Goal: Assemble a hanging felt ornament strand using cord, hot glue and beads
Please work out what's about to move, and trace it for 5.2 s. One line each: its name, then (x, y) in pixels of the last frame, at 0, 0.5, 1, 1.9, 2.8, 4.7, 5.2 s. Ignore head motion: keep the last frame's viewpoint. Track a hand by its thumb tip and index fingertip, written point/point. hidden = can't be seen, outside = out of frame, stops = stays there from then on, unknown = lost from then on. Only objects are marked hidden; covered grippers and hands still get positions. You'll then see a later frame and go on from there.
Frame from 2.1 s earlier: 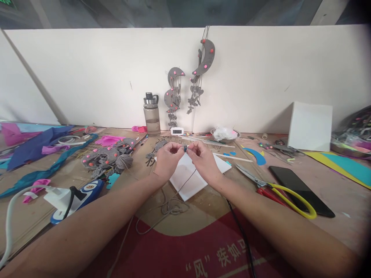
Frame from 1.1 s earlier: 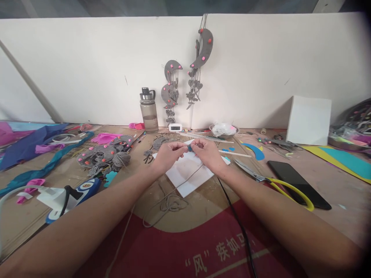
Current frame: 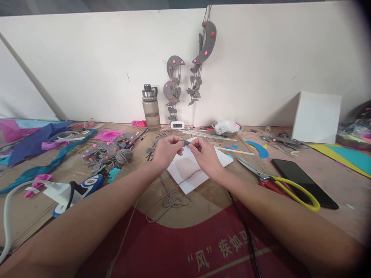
small blue felt piece wrapped in cord: (186, 143) (188, 145) (184, 147) (179, 144) (178, 143) stops
blue hot glue gun: hidden hidden (203, 144) (197, 144) (210, 131) hidden (200, 146)
left hand: (184, 143)/(183, 144) (188, 145)/(185, 146) (184, 147)/(181, 150) (180, 144)/(178, 146) (178, 142)/(177, 144) (179, 142)/(175, 145) (176, 141)/(173, 143)
right hand: (191, 145)/(191, 148) (193, 144)/(191, 147) (189, 151)/(188, 155) (201, 145)/(199, 143) (202, 141)/(206, 131) unknown

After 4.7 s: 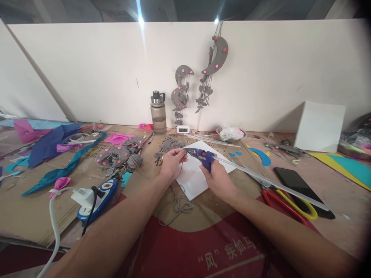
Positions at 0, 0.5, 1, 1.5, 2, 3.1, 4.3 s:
left hand: (187, 150)/(184, 152) (185, 149)/(182, 151) (183, 149)/(179, 150) (182, 149)/(183, 149) (185, 150)/(183, 150) (190, 151)/(188, 151) (186, 160)/(187, 161)

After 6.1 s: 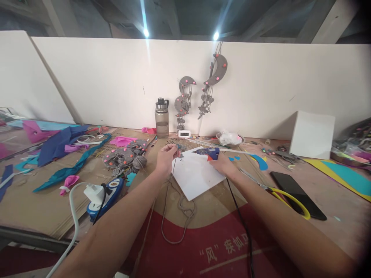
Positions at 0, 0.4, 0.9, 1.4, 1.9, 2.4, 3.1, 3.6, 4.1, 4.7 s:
small blue felt piece wrapped in cord: (178, 147) (177, 147) (179, 147) (180, 148) (179, 148) (178, 148) (175, 147) (183, 148) (188, 147) (189, 148)
blue hot glue gun: (210, 153) (202, 145) (197, 149) (197, 150) (198, 150) (197, 151) (203, 147) (202, 158) stops
left hand: (179, 146)/(176, 148) (178, 146)/(175, 148) (180, 145)/(177, 148) (181, 148)/(179, 150) (180, 146)/(177, 148) (179, 146)/(176, 148) (175, 145)/(172, 148) (182, 148)/(183, 148) (185, 148)/(185, 149) (188, 149)/(186, 148)
right hand: (211, 161)/(212, 160) (197, 155)/(197, 150) (195, 159)/(196, 153) (196, 159)/(196, 155) (195, 160)/(196, 156) (194, 161)/(195, 156) (201, 156)/(200, 155) (201, 155)/(203, 154) (190, 149)/(191, 151) (192, 150)/(191, 151)

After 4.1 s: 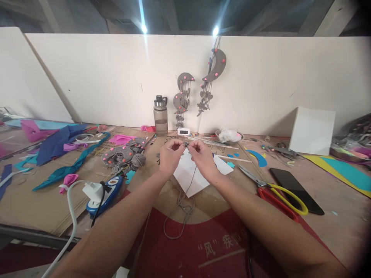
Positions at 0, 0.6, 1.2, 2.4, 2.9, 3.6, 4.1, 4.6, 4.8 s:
small blue felt piece wrapped in cord: (187, 144) (188, 146) (189, 147) (192, 147) (188, 147) (188, 147) (172, 141) (177, 142) (176, 141)
long grey cord: (184, 206) (184, 205) (185, 205) (185, 205) (185, 205) (185, 205) (188, 196) (189, 199) (189, 199)
blue hot glue gun: (201, 155) (201, 155) (201, 155) (201, 155) (201, 155) (201, 155) (201, 155) (204, 155) (207, 148)
left hand: (184, 146)/(183, 146) (187, 146)/(185, 145) (187, 147)/(186, 147) (191, 147)/(190, 146) (187, 146)/(186, 148) (187, 147)/(186, 148) (172, 141)/(170, 144) (177, 140)/(176, 143) (176, 140)/(174, 143)
right hand: (189, 147)/(190, 149) (190, 147)/(190, 149) (191, 147)/(190, 149) (192, 146)/(193, 149) (191, 148)/(191, 147) (191, 148)/(191, 149) (194, 159)/(195, 171) (204, 163)/(209, 163) (207, 155)/(208, 155)

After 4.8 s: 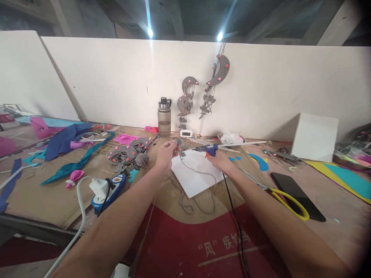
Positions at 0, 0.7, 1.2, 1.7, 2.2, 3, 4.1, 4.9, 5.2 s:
small blue felt piece wrapped in cord: (179, 142) (176, 142) (177, 141) (177, 141) (177, 141) (183, 144) (194, 150) (195, 152) (193, 153)
blue hot glue gun: (209, 150) (197, 145) (196, 146) (196, 146) (196, 147) (203, 155) hidden hidden hidden
left hand: (179, 141)/(177, 144) (176, 141)/(173, 143) (177, 141)/(175, 144) (177, 141)/(175, 144) (178, 141)/(175, 144) (182, 143)/(182, 145) (193, 151)/(191, 153) (194, 155)/(195, 154) (190, 155)/(191, 156)
right hand: (208, 157)/(210, 157) (195, 155)/(193, 151) (194, 155)/(193, 152) (194, 155)/(193, 151) (194, 155)/(193, 152) (204, 160)/(208, 163) (197, 151)/(199, 153) (196, 155)/(195, 155) (195, 155)/(193, 154)

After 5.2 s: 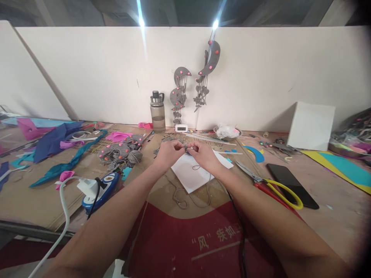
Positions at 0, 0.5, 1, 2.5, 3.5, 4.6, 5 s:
small blue felt piece wrapped in cord: (186, 148) (188, 148) (186, 149) (166, 135) stops
long grey cord: (187, 195) (188, 195) (186, 195) (174, 200) stops
blue hot glue gun: hidden hidden hidden (198, 154) (192, 138) stops
left hand: (183, 150)/(185, 151) (186, 151)/(188, 152) (183, 152)/(184, 154) (167, 135)/(165, 136) (171, 137)/(168, 139) stops
right hand: (189, 149)/(187, 149) (190, 150)/(189, 151) (188, 150)/(186, 152) (199, 161)/(206, 162) (189, 147)/(189, 142) stops

